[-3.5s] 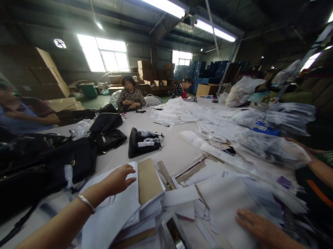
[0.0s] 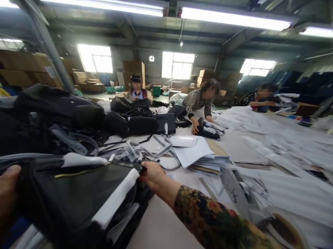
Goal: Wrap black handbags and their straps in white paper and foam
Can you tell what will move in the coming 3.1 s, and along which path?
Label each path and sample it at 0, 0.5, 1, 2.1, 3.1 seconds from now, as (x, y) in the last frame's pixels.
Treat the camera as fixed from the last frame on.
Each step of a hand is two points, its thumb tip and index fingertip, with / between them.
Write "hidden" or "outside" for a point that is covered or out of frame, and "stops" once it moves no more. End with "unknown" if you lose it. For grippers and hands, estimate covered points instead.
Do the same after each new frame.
black zippered handbag with wrapped straps: (81, 197) outside outside outside outside
right hand: (143, 164)/(143, 163) (222, 196)/(224, 200) outside (227, 239)/(220, 227) (229, 197)/(230, 200)

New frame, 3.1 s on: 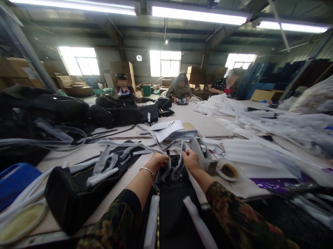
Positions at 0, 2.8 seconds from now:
black zippered handbag with wrapped straps: (172, 204) (168, 223)
right hand: (183, 152)/(184, 154) (182, 159)/(182, 166)

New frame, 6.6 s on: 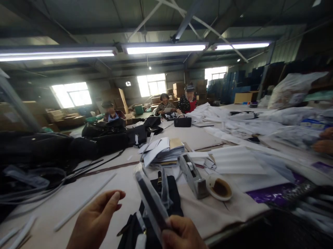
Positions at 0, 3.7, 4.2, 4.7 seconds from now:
black zippered handbag with wrapped straps: (153, 218) hidden hidden (129, 223)

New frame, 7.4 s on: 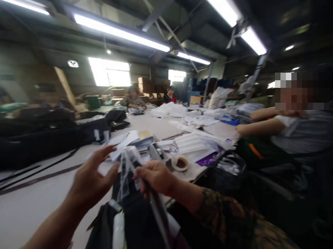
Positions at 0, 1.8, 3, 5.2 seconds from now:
black zippered handbag with wrapped straps: (133, 218) outside (133, 242) (138, 222)
left hand: (121, 167)/(117, 145) (118, 176)/(122, 178) (123, 193)/(122, 204) (118, 206)/(116, 219)
right hand: (128, 171)/(131, 181) (111, 151)/(119, 153) (130, 194)/(126, 200) (122, 209)/(129, 215)

